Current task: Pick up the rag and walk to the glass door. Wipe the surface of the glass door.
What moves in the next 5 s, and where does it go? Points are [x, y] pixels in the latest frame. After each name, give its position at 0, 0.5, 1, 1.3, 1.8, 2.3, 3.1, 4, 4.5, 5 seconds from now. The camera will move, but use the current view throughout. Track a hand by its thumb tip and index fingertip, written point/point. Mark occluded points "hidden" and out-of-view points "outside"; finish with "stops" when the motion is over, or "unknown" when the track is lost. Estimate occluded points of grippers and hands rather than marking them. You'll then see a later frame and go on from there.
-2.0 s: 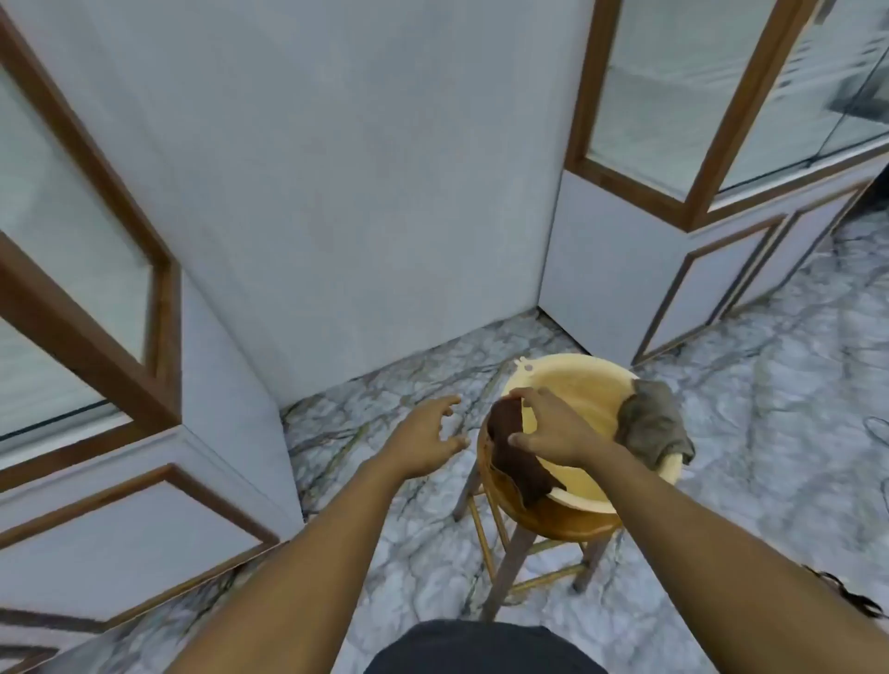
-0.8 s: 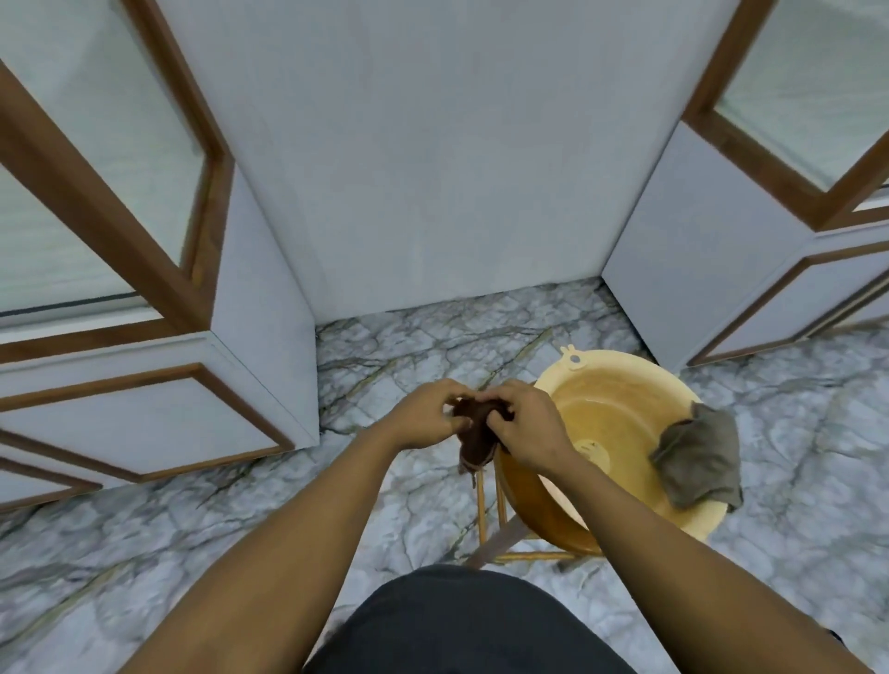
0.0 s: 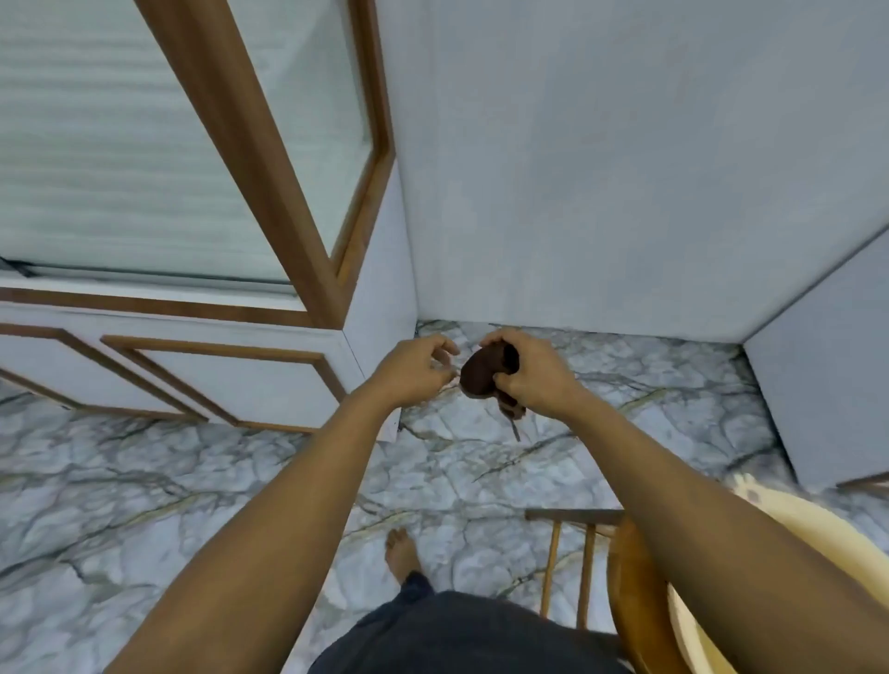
dark brown rag: [489, 370] [444, 278] [453, 185] [432, 155] [388, 114] [397, 122] [377, 101] [370, 92] [374, 64] [356, 94]
left hand: [456, 370]/[459, 354] [402, 288]/[408, 272] [427, 191]/[418, 185] [415, 160]/[400, 156] [396, 120]/[383, 122] [391, 113]/[369, 117] [365, 92]/[337, 72] [327, 80]/[306, 42] [380, 55]/[331, 54] [339, 102]/[329, 93]
right hand: [504, 376]/[485, 345] [457, 275]/[435, 259] [462, 180]/[439, 176] [440, 151]/[415, 145] [389, 113]/[378, 98] [383, 115]/[371, 101] [358, 101]/[350, 71] [367, 68]/[333, 43] [357, 52]/[330, 25] [348, 84]/[313, 38]

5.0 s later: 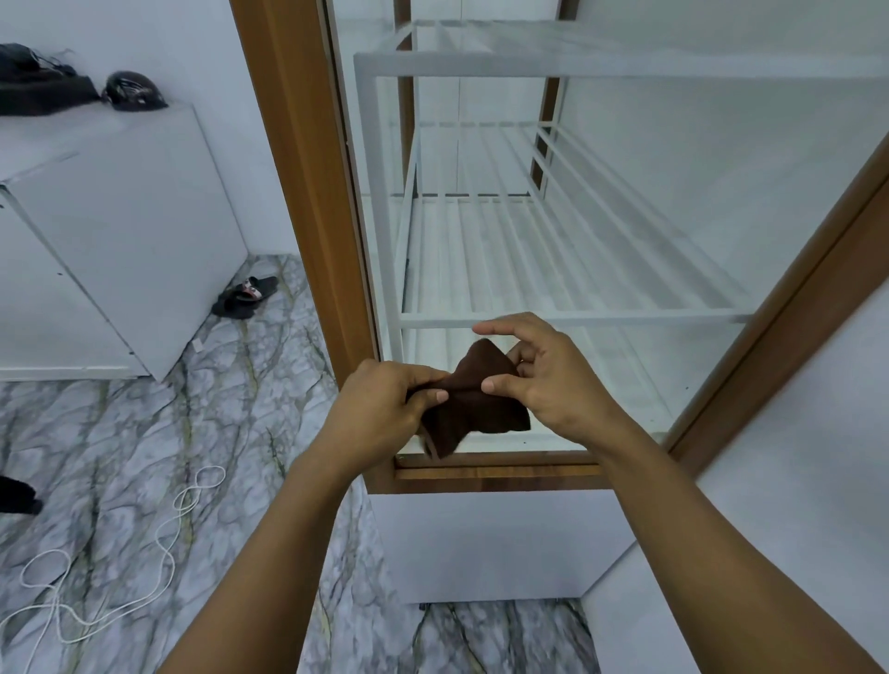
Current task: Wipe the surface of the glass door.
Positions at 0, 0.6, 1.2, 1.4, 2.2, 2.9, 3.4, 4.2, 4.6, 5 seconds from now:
dark brown rag: [472, 399] [462, 400] [460, 370] [473, 373] outside outside outside [383, 34] [509, 8] outside
left hand: [440, 386]/[459, 373] [446, 365]/[446, 355] [469, 349]/[453, 304] [460, 356]/[457, 306] outside outside outside [319, 46]/outside [338, 98]/outside [352, 153]/[301, 43]
right hand: [480, 385]/[470, 330] [480, 371]/[473, 334] [502, 360]/[470, 317] [454, 388]/[454, 321] outside outside outside [348, 128]/[325, 29] [457, 106]/outside [569, 51]/outside

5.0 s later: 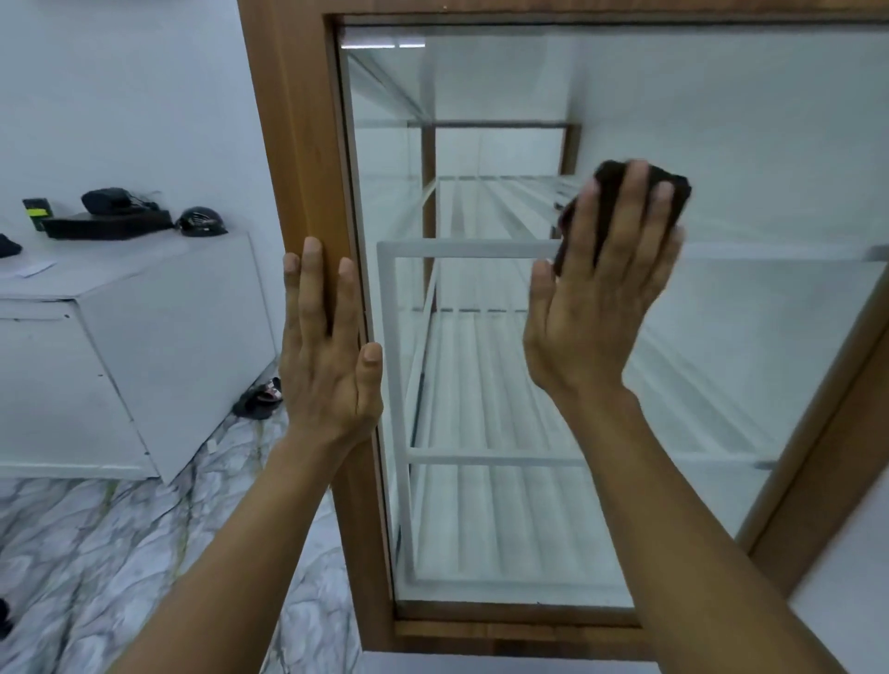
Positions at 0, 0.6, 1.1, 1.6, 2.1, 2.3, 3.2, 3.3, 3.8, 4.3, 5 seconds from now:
dark brown rag: [621, 211] [435, 359] [423, 455] [452, 465] [640, 362] [549, 244] [769, 86] [622, 170] [745, 343] [782, 393] [659, 495]
left hand: [367, 328]/[333, 250] [373, 389]/[347, 320] [379, 450]/[358, 393] [378, 455]/[358, 398] [383, 442]/[358, 382] [404, 382]/[379, 315] [573, 221]/[554, 140] [572, 222]/[556, 140] [589, 343]/[576, 272] [567, 391]/[555, 323] [600, 471]/[587, 408]
right hand: [556, 248]/[605, 181] [416, 409]/[402, 360] [420, 490]/[388, 453] [429, 500]/[420, 457] [577, 382]/[623, 336] [500, 296]/[515, 228] [690, 160]/[746, 52] [601, 245]/[594, 167] [696, 372]/[723, 317] [713, 413]/[766, 365] [627, 530]/[638, 482]

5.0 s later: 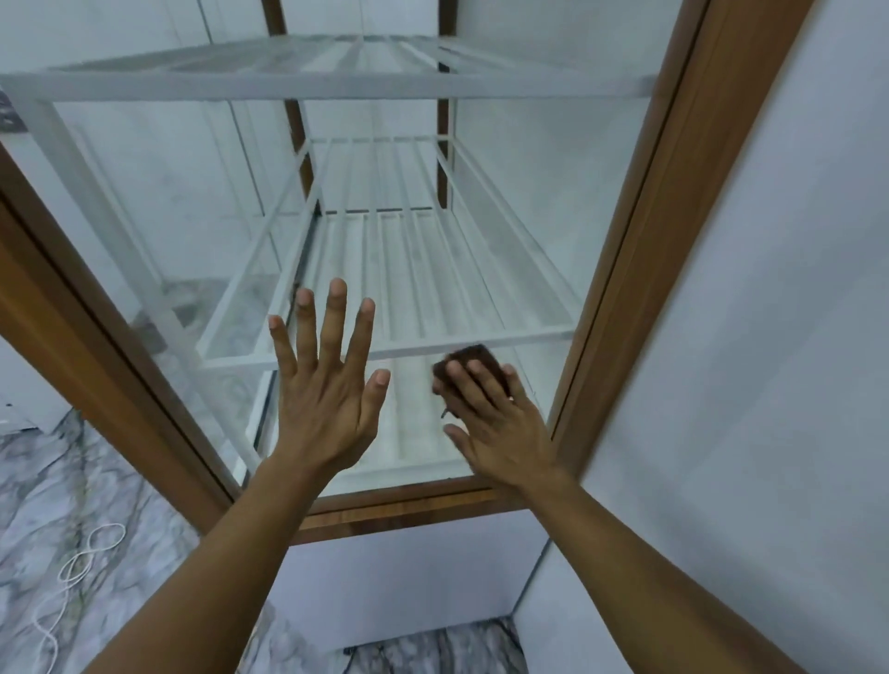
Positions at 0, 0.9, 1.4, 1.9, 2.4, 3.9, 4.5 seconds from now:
dark brown rag: [469, 375] [530, 432] [496, 481] [423, 452] [322, 456] [300, 497] [268, 396]
left hand: [382, 359]/[360, 293] [390, 490]/[384, 450] [377, 506]/[371, 465] [377, 505]/[372, 464] [234, 487]/[191, 461] [246, 529]/[216, 488] [221, 452]/[189, 399]
right hand: [447, 411]/[442, 365] [507, 441]/[529, 415] [456, 501]/[487, 462] [403, 483]/[415, 435] [325, 480]/[302, 453] [290, 532]/[274, 500] [275, 423]/[244, 395]

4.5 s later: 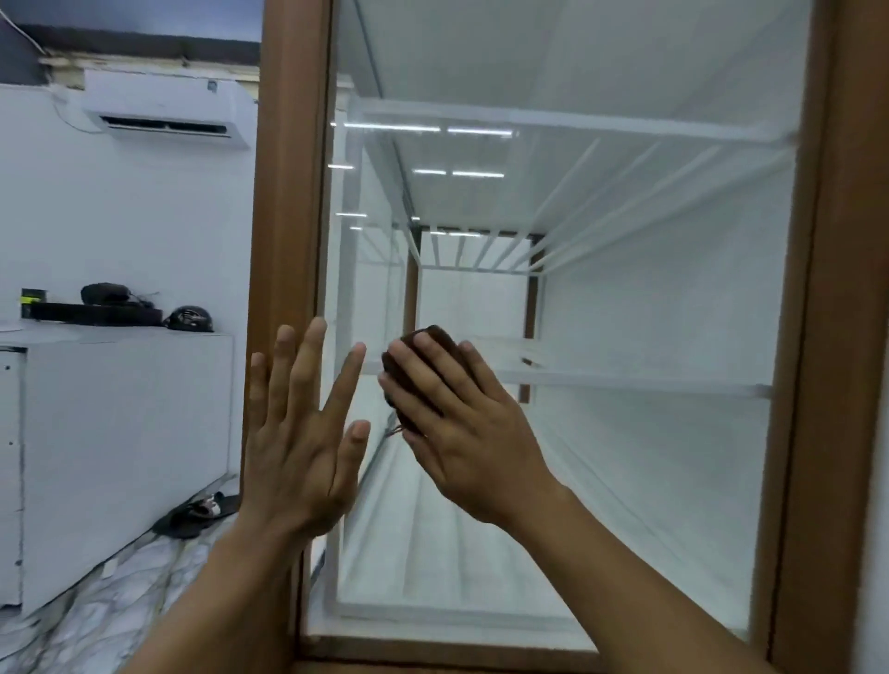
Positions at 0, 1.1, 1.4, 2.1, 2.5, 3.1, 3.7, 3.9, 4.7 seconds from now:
dark brown rag: [421, 370] outside outside outside [305, 24] [359, 67] [358, 60] [387, 154] [362, 229]
left hand: [360, 409]/[351, 340] [258, 15]/[289, 1] [292, 32]/outside [309, 64]/[336, 23] [329, 87]/[350, 45] [365, 157]/[380, 126] [377, 164]/[390, 136] [378, 172]/[392, 148] [360, 183]/[382, 153]
right hand: [414, 415]/[399, 358] outside outside outside [333, 53]/[308, 1] [370, 94]/[376, 67] [367, 80]/[373, 43] [387, 172]/[390, 149] [368, 250]/[373, 219]

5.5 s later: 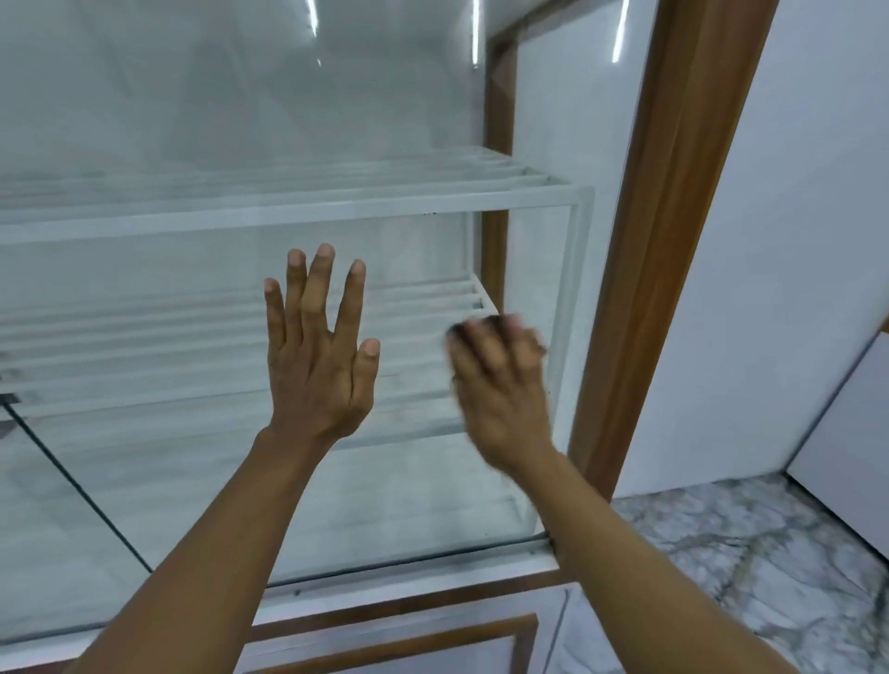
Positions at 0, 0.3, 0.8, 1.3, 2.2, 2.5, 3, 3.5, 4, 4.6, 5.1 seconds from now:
dark brown rag: [493, 345] [404, 355] [498, 416] [526, 337] [327, 41] [64, 40] [149, 119] [97, 210] [63, 353] [259, 407] [378, 281]
left hand: [366, 325]/[346, 255] [349, 347]/[324, 284] [364, 426]/[345, 367] [354, 408]/[326, 348] outside outside outside outside outside [14, 425]/outside [72, 412]/[6, 360]
right hand: [466, 362]/[460, 320] [386, 383]/[364, 342] [467, 428]/[468, 391] [488, 351]/[509, 307] [277, 58]/outside [41, 95]/outside [123, 152]/[110, 59] [64, 241]/[44, 165] [62, 389]/outside [243, 425]/[225, 379] [343, 302]/[363, 247]

